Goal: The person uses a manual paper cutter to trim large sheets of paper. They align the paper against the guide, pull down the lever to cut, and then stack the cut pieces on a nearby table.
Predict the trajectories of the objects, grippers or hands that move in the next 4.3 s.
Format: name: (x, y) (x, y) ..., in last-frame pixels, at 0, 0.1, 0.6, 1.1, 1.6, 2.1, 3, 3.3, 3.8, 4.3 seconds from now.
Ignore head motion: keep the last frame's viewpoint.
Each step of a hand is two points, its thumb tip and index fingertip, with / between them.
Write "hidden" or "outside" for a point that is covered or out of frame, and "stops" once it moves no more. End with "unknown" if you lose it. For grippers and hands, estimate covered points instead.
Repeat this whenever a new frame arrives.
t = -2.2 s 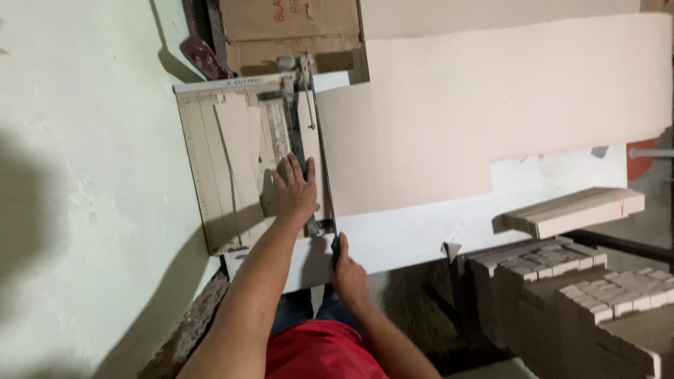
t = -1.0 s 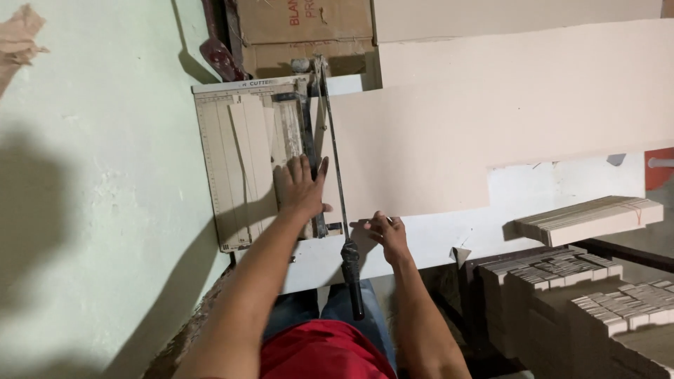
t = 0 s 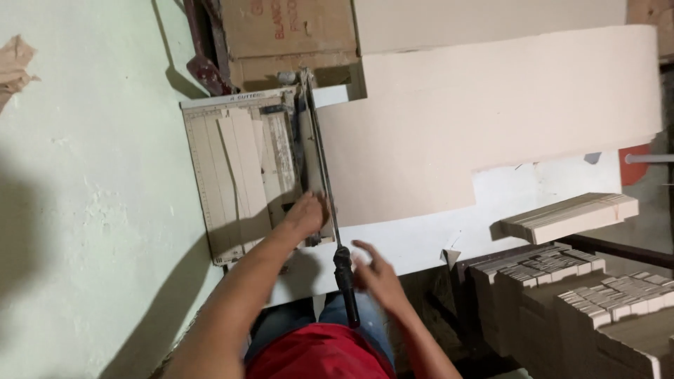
beige paper sheet: (396, 159) (396, 159) (384, 168) (382, 157) (391, 157) (391, 157) (373, 158) (373, 158) (382, 158) (384, 171)
beige paper strip: hidden hidden hidden hidden hidden hidden hidden hidden (315, 166) (255, 171)
left hand: (326, 215)/(330, 200) (315, 221)/(317, 213) (299, 206)/(298, 181) (320, 214)/(303, 186) (320, 214)/(311, 169) (324, 221)/(318, 219) (321, 216)/(311, 170) (319, 218)/(312, 169) (340, 217)/(334, 202) (289, 209)/(291, 200)
right hand: (352, 258)/(351, 243) (375, 234)/(374, 237) (372, 225)/(375, 232) (340, 250)/(350, 233) (336, 272)/(345, 242) (351, 261)/(352, 244) (367, 221)/(365, 234) (330, 275)/(346, 245) (346, 265)/(349, 248) (384, 224)/(387, 233)

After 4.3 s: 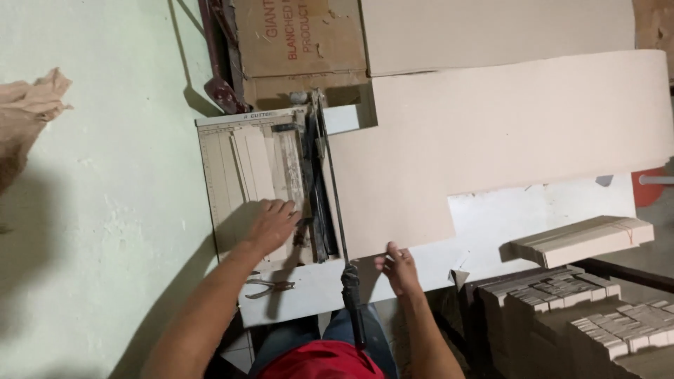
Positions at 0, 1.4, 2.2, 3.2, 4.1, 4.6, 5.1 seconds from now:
beige paper sheet: (390, 189) (383, 174) (365, 175) (372, 175) (355, 177) (365, 172) (365, 175)
beige paper strip: hidden hidden hidden hidden hidden (321, 171) (275, 192)
left hand: (295, 226)/(297, 216) (315, 244)/(311, 247) (327, 231)/(318, 188) (314, 245)/(307, 246) (326, 235)/(321, 186) (327, 234)/(324, 188) (304, 254)/(303, 253)
right hand: (389, 243)/(392, 252) (378, 244)/(384, 247) (364, 236)/(363, 251) (379, 235)/(389, 237) (349, 272)/(364, 263) (339, 292)/(354, 261) (376, 236)/(384, 239)

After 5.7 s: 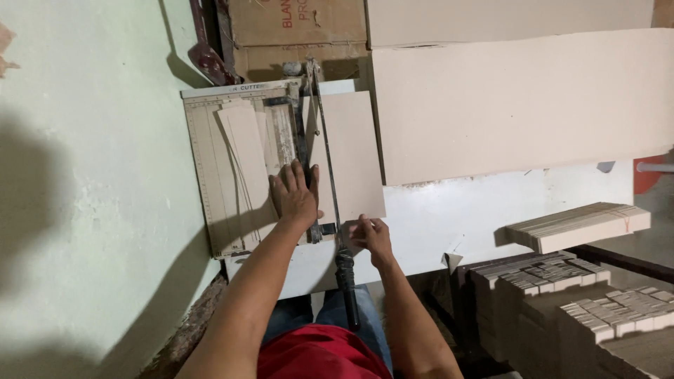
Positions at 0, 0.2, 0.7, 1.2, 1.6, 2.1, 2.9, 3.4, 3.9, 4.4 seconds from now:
paper cutter lever with black handle: (335, 202) (335, 202) (334, 193) (336, 202) (336, 202) (336, 202) (330, 185) (337, 201) stops
beige paper sheet: (344, 157) (343, 158) (354, 156) (349, 157) (355, 174) (337, 162) (349, 157) (352, 158) (343, 155) (346, 179)
beige paper strip: hidden hidden (318, 154) (274, 169) (267, 164) hidden hidden hidden hidden hidden
beige paper strip: hidden hidden hidden hidden hidden hidden (316, 154) (293, 175) (266, 170) hidden
left hand: (325, 214)/(315, 168) (322, 216)/(314, 167) (321, 213)/(318, 171) (310, 244)/(306, 238) (301, 210)/(306, 193) (320, 212)/(313, 169) (321, 212)/(315, 167) (311, 237)/(309, 239) (289, 181)/(248, 152) (269, 175)/(243, 148)
right hand: (361, 213)/(358, 222) (351, 236)/(352, 233) (333, 270)/(346, 240) (365, 204)/(388, 185) (377, 215)/(379, 206) (360, 216)/(371, 199) (332, 268)/(344, 242) (350, 213)/(377, 189) (350, 202)/(363, 188) (370, 214)/(369, 205)

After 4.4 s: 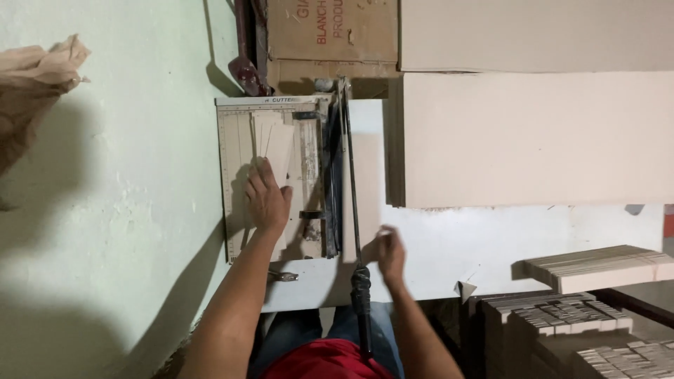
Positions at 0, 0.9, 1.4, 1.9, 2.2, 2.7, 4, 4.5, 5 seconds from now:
beige paper sheet: (362, 197) (350, 176) (360, 171) (354, 174) (366, 178) (342, 181) (338, 183) (284, 189) (278, 178)
beige paper strip: hidden hidden (340, 174) (275, 176) hidden hidden hidden hidden hidden
left hand: (288, 188)/(266, 160) (334, 232)/(334, 181) (351, 222)/(354, 211) (294, 234)/(296, 223) (293, 185)/(263, 155) (312, 194)/(301, 161) (337, 234)/(349, 223) (278, 226)/(286, 204) (280, 168)/(258, 153)
right hand: (383, 235)/(383, 225) (331, 299)/(363, 259) (350, 290)/(366, 262) (366, 215)/(371, 209) (368, 216)/(375, 203) (359, 203)/(356, 197) (360, 308)/(371, 269) (420, 328)/(425, 316) (448, 376)/(458, 371)

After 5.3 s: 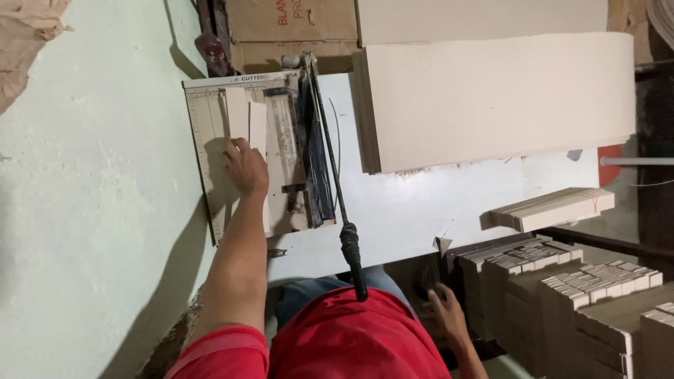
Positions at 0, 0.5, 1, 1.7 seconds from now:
left hand: (254, 152)/(242, 142) (268, 156)/(237, 147) (256, 158)/(225, 153) (249, 157)/(216, 151)

